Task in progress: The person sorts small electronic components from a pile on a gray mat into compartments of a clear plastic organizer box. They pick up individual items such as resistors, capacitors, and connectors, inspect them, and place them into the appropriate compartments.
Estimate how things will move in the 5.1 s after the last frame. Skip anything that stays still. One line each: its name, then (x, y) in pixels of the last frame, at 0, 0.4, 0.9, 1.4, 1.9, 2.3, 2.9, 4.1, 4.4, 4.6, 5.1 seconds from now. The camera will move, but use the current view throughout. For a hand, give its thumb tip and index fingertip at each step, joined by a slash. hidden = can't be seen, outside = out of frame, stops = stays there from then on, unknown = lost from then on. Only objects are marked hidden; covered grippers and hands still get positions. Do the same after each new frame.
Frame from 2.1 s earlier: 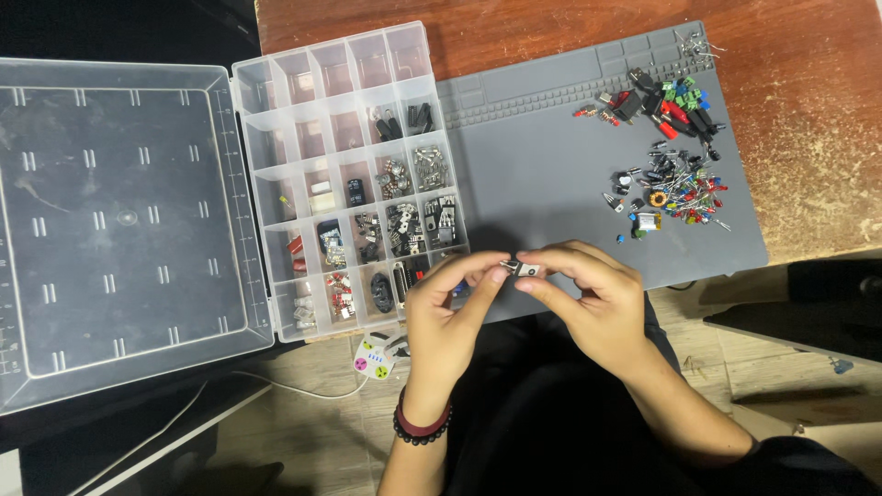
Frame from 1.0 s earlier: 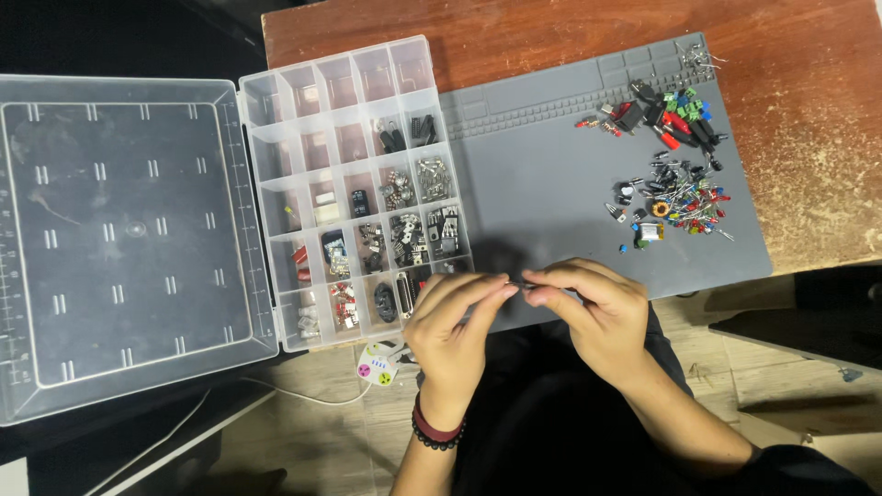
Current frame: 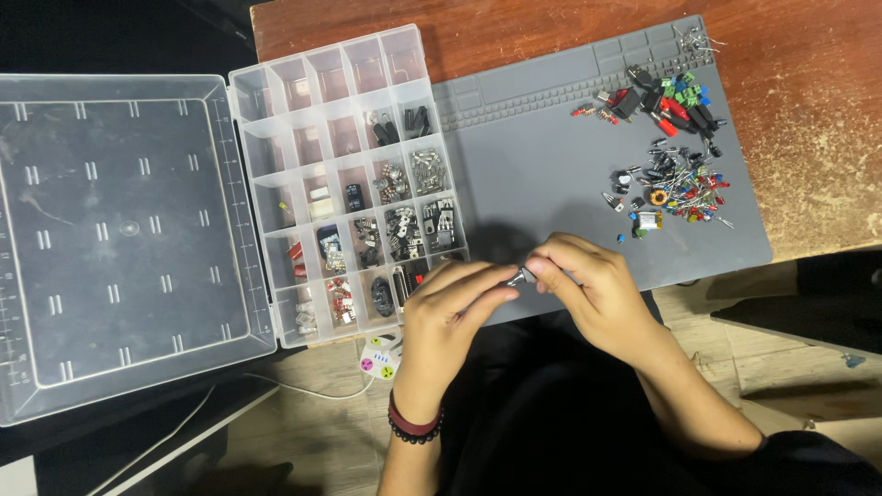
left hand: (515, 291)/(515, 270) (509, 292)/(517, 280) (505, 287)/(515, 275) (496, 278)/(509, 266) (504, 278)/(513, 256) (505, 284)/(516, 268) (503, 272)/(505, 265) (517, 279)/(514, 258) (509, 280)/(516, 273) (513, 283)/(526, 292) (496, 273)/(507, 287)
right hand: (534, 259)/(534, 280) (533, 266)/(531, 288) (545, 256)/(537, 287) (529, 253)/(511, 269) (534, 256)/(516, 270) (538, 262)/(523, 273) (524, 271)/(511, 290) (531, 254)/(531, 277) (520, 258)/(546, 297) (525, 262)/(545, 318) (511, 276)/(513, 250)

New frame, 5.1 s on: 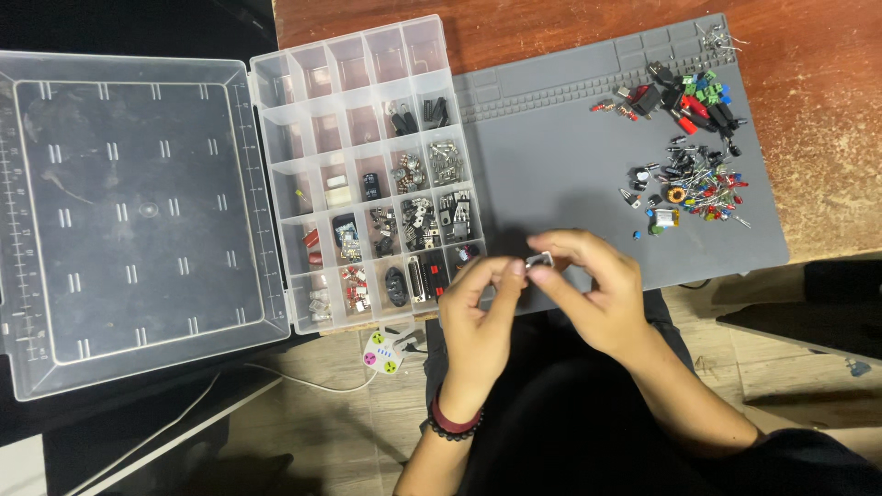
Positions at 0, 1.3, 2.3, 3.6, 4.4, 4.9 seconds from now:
black transistor with metal tab: (537, 260) (540, 255) (534, 268) (524, 265) stops
left hand: (516, 262)/(526, 276) (526, 269)/(536, 249) (526, 266)/(529, 257) (521, 265)/(518, 258) (523, 273)/(521, 259) (519, 267)/(519, 251)
right hand: (530, 266)/(533, 241) (549, 249)/(553, 245) (546, 256)/(546, 299) (525, 276)/(523, 272) (530, 270)/(529, 265) (535, 257)/(530, 257)

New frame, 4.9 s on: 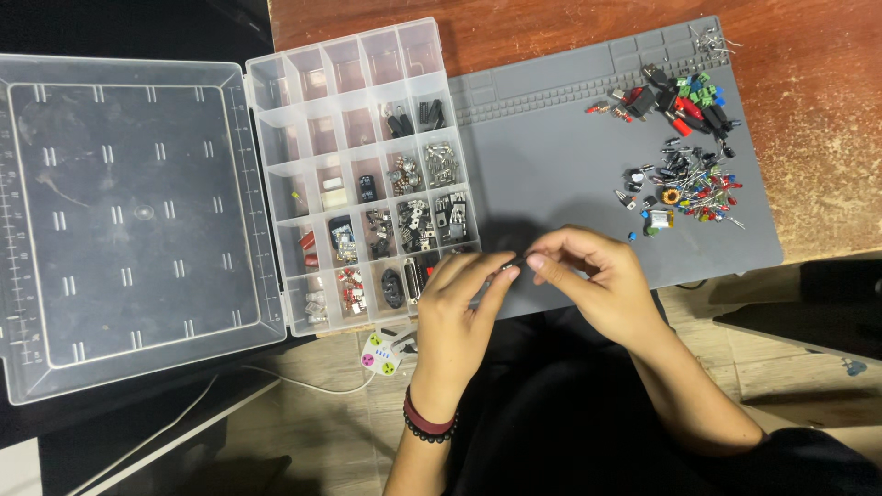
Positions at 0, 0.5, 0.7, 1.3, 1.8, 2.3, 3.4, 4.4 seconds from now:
black transistor with metal tab: (515, 263) (522, 262) (524, 259) (521, 254) (532, 257) (534, 256) stops
left hand: (514, 269)/(514, 253) (526, 273)/(523, 264) (524, 272)/(524, 259) (517, 267)/(510, 233) (523, 266)/(513, 244) (526, 261)/(513, 253) (526, 258)/(524, 256) (528, 265)/(533, 250)
right hand: (530, 260)/(525, 260) (524, 266)/(525, 255) (527, 268)/(523, 248) (534, 263)/(530, 249) (528, 276)/(526, 249) (534, 270)/(534, 248) (541, 257)/(537, 244) (549, 252)/(542, 254)

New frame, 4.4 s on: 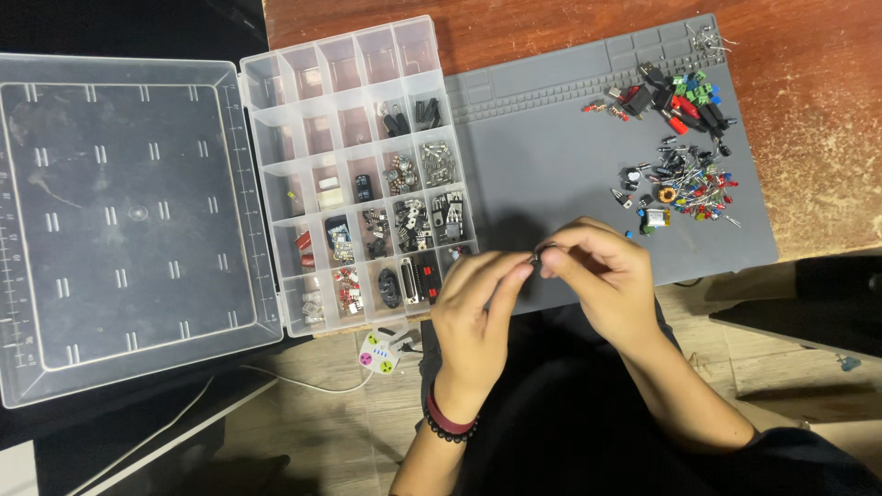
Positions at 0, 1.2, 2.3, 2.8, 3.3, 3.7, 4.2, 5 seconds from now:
right hand: (545, 251)/(539, 254) (545, 253)/(545, 277) (542, 256)/(534, 275) (542, 256)/(533, 275) (546, 250)/(538, 269) (551, 246)/(537, 263) (553, 242)/(537, 257) (544, 241)/(529, 250)

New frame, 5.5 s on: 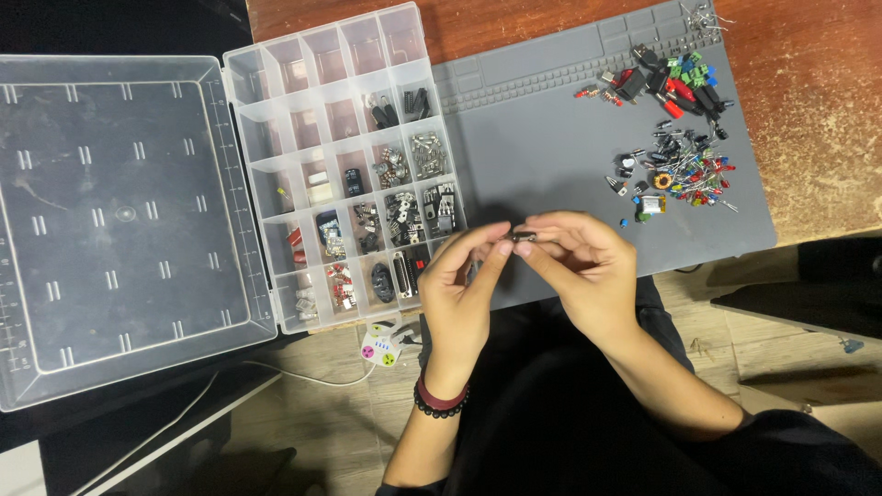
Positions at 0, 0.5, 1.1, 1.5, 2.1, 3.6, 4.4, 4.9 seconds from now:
black transistor with metal tab: (522, 236) (517, 241) (533, 254) (533, 255) hidden hidden hidden hidden
black transistor with metal tab: (617, 186) (617, 186) (617, 186) (617, 186) (617, 186) (612, 182) (526, 221) (520, 206)
left hand: (508, 243)/(504, 225) (509, 245)/(507, 234) (533, 259)/(526, 245) (536, 256)/(531, 242) (508, 240)/(501, 224) (421, 224)/(424, 205) (520, 237)/(521, 216) (505, 207)/(507, 206)
right hand: (518, 246)/(525, 221) (527, 241)/(522, 229) (545, 229)/(541, 251) (530, 236)/(512, 254) (513, 257)/(506, 253) (611, 190)/(613, 184) (534, 217)/(531, 207) (530, 214)/(526, 192)

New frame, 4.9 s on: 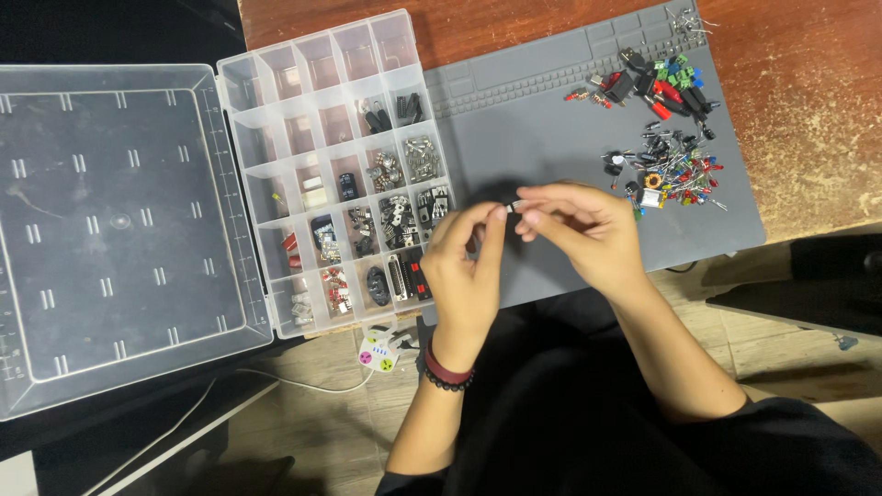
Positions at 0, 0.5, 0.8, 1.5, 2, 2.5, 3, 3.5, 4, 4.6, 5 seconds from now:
black transistor with metal tab: (514, 208) (520, 206) (531, 204) (521, 221) (529, 216) (516, 212) (533, 211) (542, 206) (528, 208) stops
left hand: (500, 209)/(501, 208) (507, 207)/(509, 206) (520, 213)/(521, 196) (503, 219)/(511, 221) (511, 216)/(520, 206) (501, 212)/(503, 212) (517, 213)/(523, 211) (521, 223)/(539, 198) (512, 215)/(519, 204) (518, 215)/(525, 194) (524, 216)/(526, 200)
right hand: (524, 216)/(520, 194) (528, 203)/(526, 199) (537, 197)/(533, 200) (525, 223)/(523, 216) (535, 214)/(528, 219) (551, 208)/(535, 209) (541, 211)/(538, 207) (535, 218)/(527, 226) (534, 218)/(533, 207) (539, 204)/(541, 204) (535, 213)/(535, 217)

